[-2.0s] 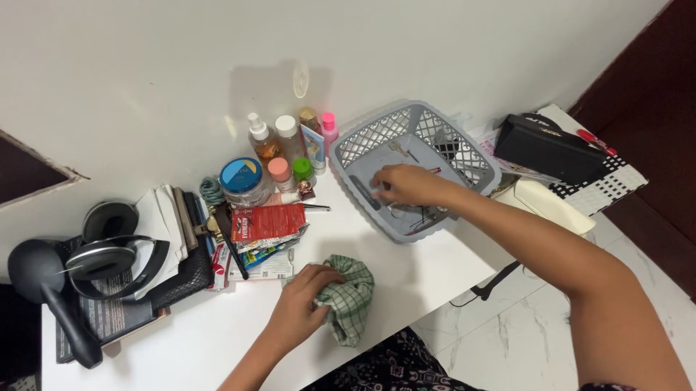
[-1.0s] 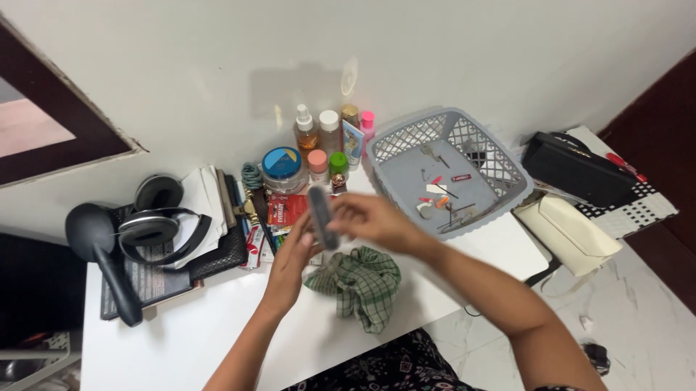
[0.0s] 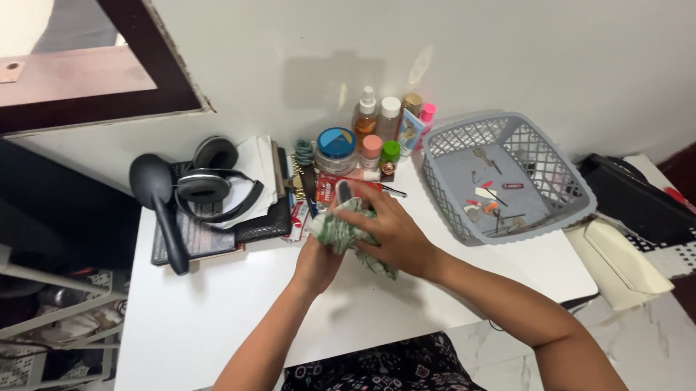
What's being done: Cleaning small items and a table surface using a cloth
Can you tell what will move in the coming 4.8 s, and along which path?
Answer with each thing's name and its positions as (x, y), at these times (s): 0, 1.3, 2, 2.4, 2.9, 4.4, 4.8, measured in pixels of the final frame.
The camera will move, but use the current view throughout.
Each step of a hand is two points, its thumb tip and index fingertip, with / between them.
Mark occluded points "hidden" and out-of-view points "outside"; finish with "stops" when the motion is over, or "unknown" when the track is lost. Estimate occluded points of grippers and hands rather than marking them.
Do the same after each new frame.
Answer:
green checked cloth: (348, 230) (371, 240) (374, 241) (383, 243) (383, 225) (378, 229) (380, 233)
grey nail file: (343, 198) (338, 214) (339, 214) (357, 228) (348, 228) hidden hidden
left hand: (331, 214)/(338, 191) (342, 227)/(336, 203) (340, 224)/(341, 206) (345, 229)/(355, 238) (350, 225)/(336, 203) (359, 235)/(365, 230) (366, 239)/(371, 236)
right hand: (345, 241)/(332, 210) (345, 239)/(348, 212) (355, 228)/(364, 226) (361, 218)/(355, 204) (364, 204)/(362, 194) (357, 226)/(355, 199) (368, 210)/(377, 220)

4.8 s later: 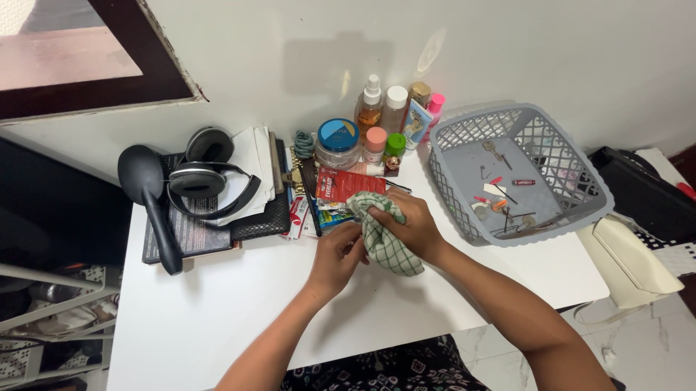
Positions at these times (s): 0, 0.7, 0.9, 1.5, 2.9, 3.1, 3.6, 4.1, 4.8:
green checked cloth: (383, 234) (411, 236) (402, 231) (381, 233) (393, 240) (397, 235) (401, 212) (388, 217) (370, 230)
grey nail file: hidden (355, 237) (361, 233) (356, 233) (357, 235) (361, 229) (359, 209) (366, 206) (351, 235)
left hand: (368, 237)/(373, 234) (347, 222)/(350, 214) (374, 240)/(371, 251) (363, 236)/(368, 244) (353, 226)/(361, 241) (354, 227)/(363, 242) (341, 215)/(359, 198) (360, 223)/(361, 196) (345, 220)/(364, 202)
right hand: (370, 208)/(379, 218) (380, 223)/(372, 208) (378, 219)/(372, 208) (362, 221)/(356, 202) (357, 204)/(357, 198) (363, 192)/(356, 202) (398, 177)/(404, 161) (387, 191)/(390, 181) (369, 225)/(359, 219)

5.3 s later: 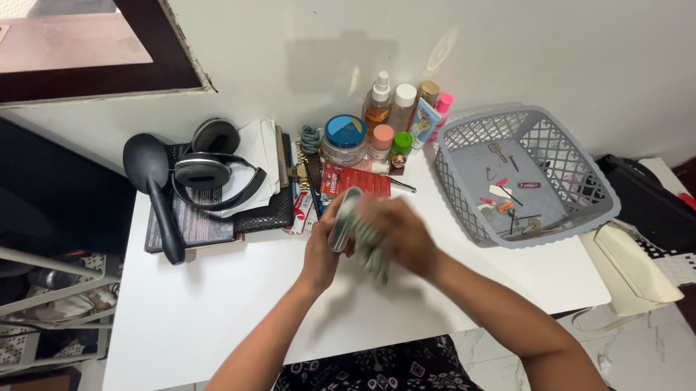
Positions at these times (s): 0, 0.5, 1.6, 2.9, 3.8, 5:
green checked cloth: (370, 241) (362, 257) (365, 216) (389, 198) (385, 197) (389, 202)
grey nail file: (345, 219) (359, 217) (346, 240) (350, 232) (350, 230) (359, 237)
left hand: (334, 219)/(349, 191) (343, 216)/(361, 197) (341, 217)/(355, 206) (345, 214)/(367, 196) (345, 211)/(362, 193) (354, 217)/(369, 221)
right hand: (370, 224)/(367, 198) (356, 247)/(344, 241) (358, 245)/(350, 210) (385, 199)/(382, 184) stops

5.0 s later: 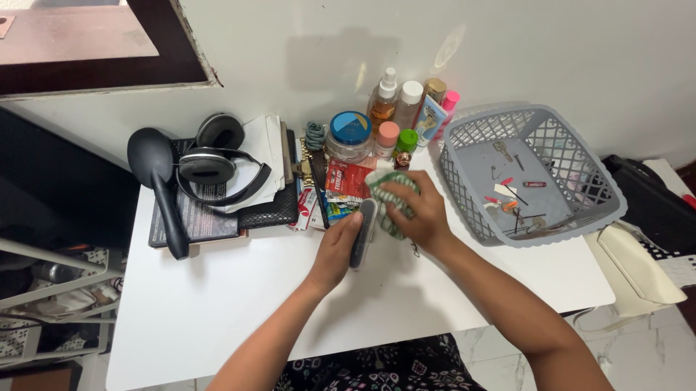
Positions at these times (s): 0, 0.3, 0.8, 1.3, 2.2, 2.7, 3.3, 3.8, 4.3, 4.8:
green checked cloth: (393, 199) (401, 199) (374, 219) (347, 266) (395, 188) (346, 262) (373, 220) (352, 268) (365, 229) (376, 231)
grey nail file: (362, 234) (346, 223) (345, 223) (348, 223) (350, 228) (347, 220) (350, 236) (343, 221) (349, 237) (346, 222)
left hand: (357, 214)/(371, 218) (340, 205)/(358, 195) (335, 200)/(355, 190) (341, 205)/(358, 199) (344, 209)/(369, 198) (336, 204)/(355, 196) (348, 213)/(367, 208) (335, 200)/(355, 198) (351, 208)/(371, 209) (338, 199)/(350, 184)
right hand: (386, 199)/(382, 184) (396, 194)/(397, 176) (366, 225)/(358, 209) (353, 274)/(338, 261) (387, 190)/(403, 157) (348, 266)/(336, 256) (367, 230)/(361, 207) (351, 274)/(341, 262) (363, 245)/(356, 223) (372, 244)/(367, 218)

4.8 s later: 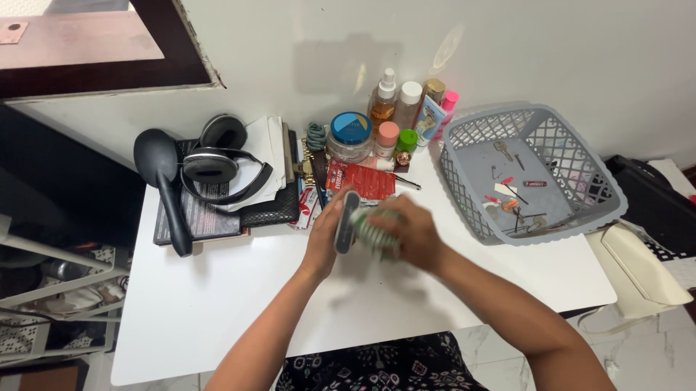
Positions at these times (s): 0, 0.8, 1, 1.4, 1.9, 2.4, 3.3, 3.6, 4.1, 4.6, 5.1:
green checked cloth: (376, 230) (382, 212) (383, 215) (351, 264) (378, 222) (375, 249) (397, 197) (357, 266) (383, 206) (407, 211) (393, 239)
grey nail file: (347, 222) (355, 238) (347, 225) (351, 223) (352, 237) (342, 225) (359, 239) (350, 227) (356, 240) (336, 213) (349, 204)
left hand: (339, 199)/(350, 184) (355, 212)/(373, 197) (344, 203)/(359, 187) (346, 205)/(365, 209) (353, 213)/(372, 220) (336, 199)/(357, 217) (363, 214)/(366, 237) (351, 207)/(355, 226) (360, 214)/(365, 236) (327, 202)/(336, 201) (345, 209)/(340, 196)
right hand: (372, 243)/(367, 217) (377, 215)/(375, 197) (378, 221)/(380, 203) (344, 267)/(337, 259) (367, 230)/(368, 209) (368, 242)/(372, 230) (392, 189)/(394, 176) (363, 283)/(346, 261) (378, 209)/(378, 191) (395, 190)/(403, 192) (384, 201)/(371, 191)

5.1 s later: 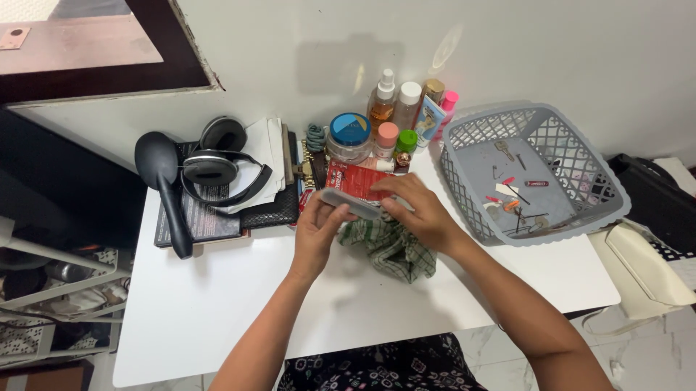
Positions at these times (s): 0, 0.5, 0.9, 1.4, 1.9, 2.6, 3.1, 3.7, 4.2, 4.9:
green checked cloth: (391, 245) (391, 245) (391, 245) (391, 245) (391, 245) (391, 245) (391, 245) (422, 246) (470, 276) (446, 252)
grey nail file: (350, 204) (364, 194) (362, 181) (359, 173) stops
left hand: (346, 209)/(342, 196) (344, 205)/(339, 177) (331, 207)/(340, 188) (333, 209)/(346, 195) (337, 210)/(352, 204) (344, 210)/(360, 208) (336, 203)/(351, 197) (256, 272)/(272, 260) (353, 246)/(370, 216) (322, 230)/(321, 196)
right hand: (385, 201)/(372, 191) (386, 205)/(386, 193) (374, 191)/(378, 182) (404, 180)/(395, 171) (493, 219)/(485, 201) (513, 186)/(507, 182) (456, 201)/(451, 192) (425, 251)/(414, 225) (469, 274)/(465, 248) (437, 267)/(431, 234)

